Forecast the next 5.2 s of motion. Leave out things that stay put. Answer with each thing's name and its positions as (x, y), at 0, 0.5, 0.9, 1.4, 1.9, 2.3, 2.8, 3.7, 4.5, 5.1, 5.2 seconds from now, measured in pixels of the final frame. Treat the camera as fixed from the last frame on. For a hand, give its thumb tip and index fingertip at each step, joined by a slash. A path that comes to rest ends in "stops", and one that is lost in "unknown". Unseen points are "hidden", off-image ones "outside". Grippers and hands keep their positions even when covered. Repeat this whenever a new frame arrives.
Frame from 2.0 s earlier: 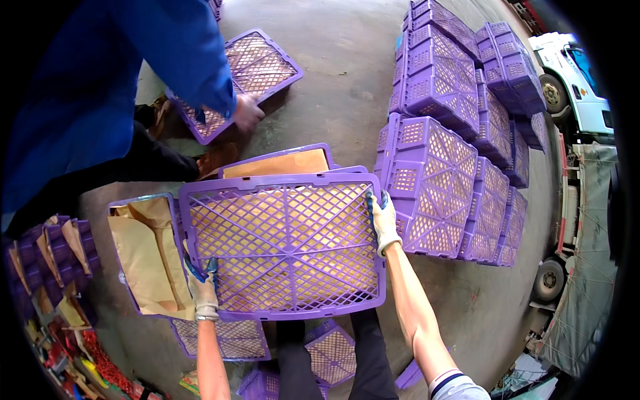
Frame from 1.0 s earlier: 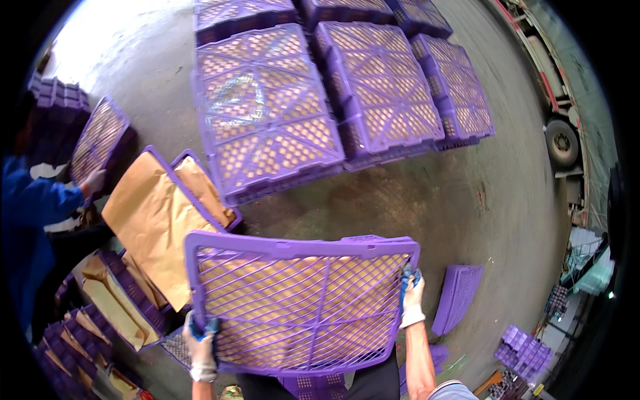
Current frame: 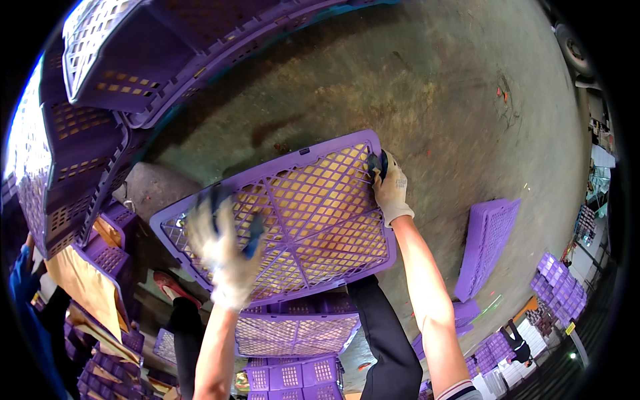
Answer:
purple paper-lined crate with lattice lid: (288, 228) (292, 221) (283, 224) (288, 229) (289, 232) (290, 231) (289, 230) (288, 240) (276, 245) (270, 251) (271, 253)
left hand: (248, 227)/(227, 191) (384, 144)/(361, 129) (374, 141)/(352, 129) (339, 163)/(327, 130) (288, 186)/(269, 157) (336, 173)/(320, 135) (353, 161)/(340, 125) (278, 183)/(270, 158) (218, 213)/(212, 193) (221, 207)/(215, 189) (216, 208)/(209, 191)
right hand: (376, 170)/(382, 149) (385, 169)/(386, 160) (376, 152)/(374, 166) (394, 198)/(391, 200) (392, 216)/(393, 204) (385, 236)/(391, 217) (391, 204)/(385, 211) (288, 147)/(300, 141) (252, 185)/(251, 168) (237, 186)/(240, 180) (239, 187)/(242, 182)

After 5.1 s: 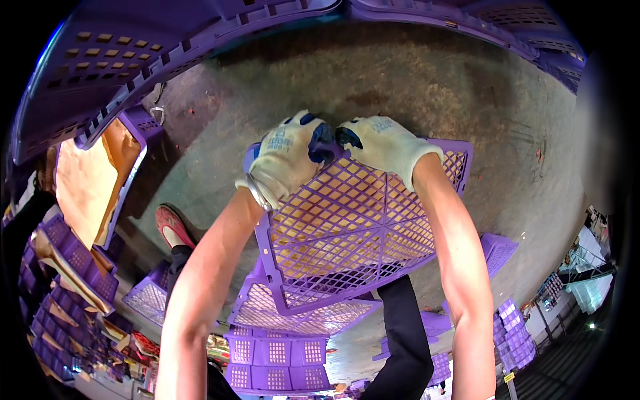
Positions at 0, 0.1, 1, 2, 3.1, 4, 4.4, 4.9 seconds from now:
purple paper-lined crate with lattice lid: (365, 225) (365, 226) (365, 224) (363, 223) (366, 215) (390, 195) (383, 198) (382, 193)
left hand: (321, 156)/(324, 134) (314, 155)/(310, 132) (309, 161)/(304, 131) (316, 159)/(311, 131) (259, 225)/(252, 211) (416, 120)/(409, 88) (410, 123)/(418, 89) (403, 122)/(401, 81)
right hand: (350, 142)/(347, 136) (351, 143)/(348, 138) (353, 162)/(347, 128) (353, 144)/(346, 128) (446, 141)/(448, 131) (436, 157)/(465, 122) (431, 126)/(430, 106) (441, 140)/(457, 104)

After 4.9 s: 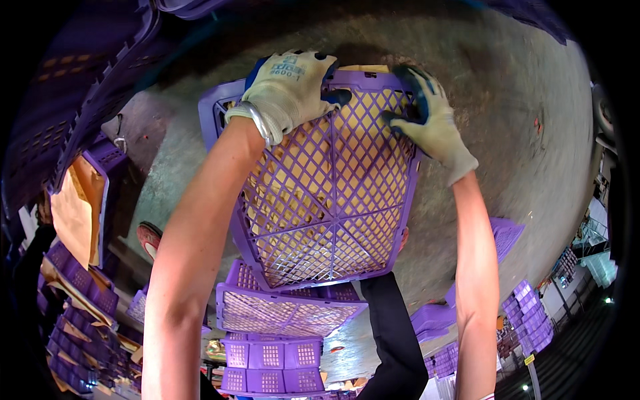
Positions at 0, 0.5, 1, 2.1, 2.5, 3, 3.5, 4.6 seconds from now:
left hand: (339, 104)/(330, 59) (353, 99)/(356, 63) (345, 98)/(350, 43) (354, 103)/(341, 68) (348, 89)/(340, 50) (348, 94)/(345, 60) (346, 72)/(337, 49) (259, 104)/(252, 76)
right hand: (391, 117)/(408, 70) (386, 108)/(386, 59) (377, 96)/(365, 59) (383, 97)/(382, 63) (382, 97)/(382, 63) (380, 80)/(373, 68) (377, 64)/(368, 66) (328, 104)/(323, 61)

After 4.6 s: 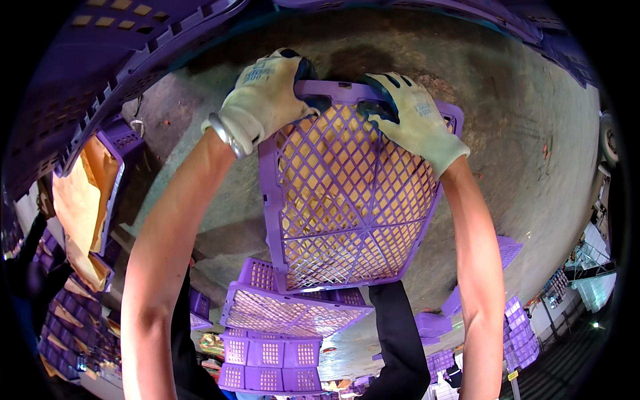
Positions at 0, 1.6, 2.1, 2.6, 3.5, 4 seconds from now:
purple paper-lined crate with lattice lid: (358, 198) (343, 200) (348, 197) (350, 194) (359, 198) (357, 193)
left hand: (306, 107)/(301, 78) (323, 97)/(315, 67) (323, 88)/(316, 70) (319, 70)/(304, 66) (274, 222)/(255, 192) (366, 134)/(365, 93)
right hand: (374, 118)/(373, 75) (354, 100)/(350, 75) (359, 90)/(360, 79) (337, 66)/(355, 70) (429, 98)/(437, 87) (455, 218)/(453, 214)

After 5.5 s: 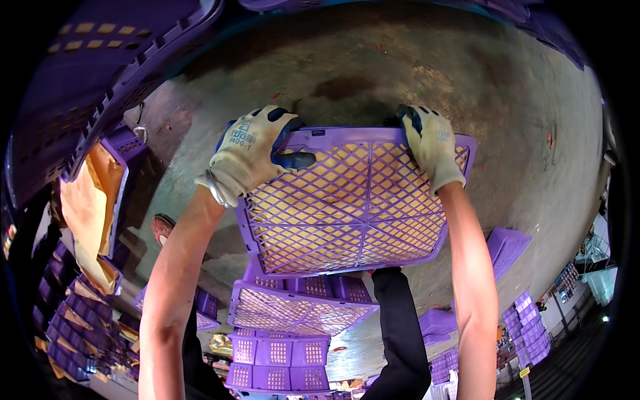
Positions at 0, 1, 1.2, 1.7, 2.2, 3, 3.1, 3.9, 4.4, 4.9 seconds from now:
purple paper-lined crate with lattice lid: (355, 205) (347, 207) (345, 207) (355, 205) (302, 342) (337, 273) (319, 274) (341, 218) (294, 240) (300, 216)
left hand: (305, 158)/(296, 119) (299, 134)/(293, 111) (295, 131)/(288, 106) (246, 215)/(241, 204) (142, 358)/(133, 348) (321, 354)/(290, 356) (326, 348)/(295, 345) (378, 260)/(383, 249) (366, 277)/(358, 264) (350, 261)/(351, 250)
right hand: (401, 121)/(405, 111) (324, 113)/(338, 114) (338, 120)/(349, 109) (454, 210)/(449, 205) (481, 296)/(469, 291) outside outside (224, 170)/(225, 149) (186, 200)/(204, 192) (200, 179)/(211, 171)

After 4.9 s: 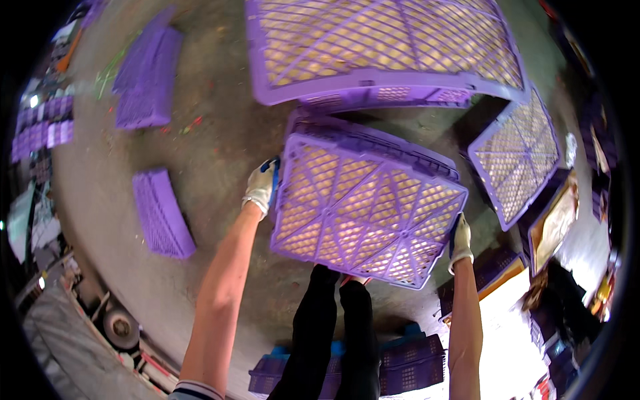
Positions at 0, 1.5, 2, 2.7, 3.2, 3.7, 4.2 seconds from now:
purple paper-lined crate with lattice lid: (365, 212) (366, 197) stops
purple lattice crate lid: (160, 212) (157, 218) (148, 224) (112, 249) (254, 352) (444, 324) (509, 322)
left hand: (276, 162)/(280, 165) (189, 261)/(190, 262) (189, 266)/(189, 263) (128, 296)/(120, 287) (142, 311)/(103, 244) (426, 126)/(400, 70) (565, 240)/(568, 237)
right hand: (462, 214)/(452, 213) (177, 248)/(180, 238) (176, 240)/(177, 238) (182, 303)/(185, 283) outside outside/(477, 387) (461, 379)/(462, 374)

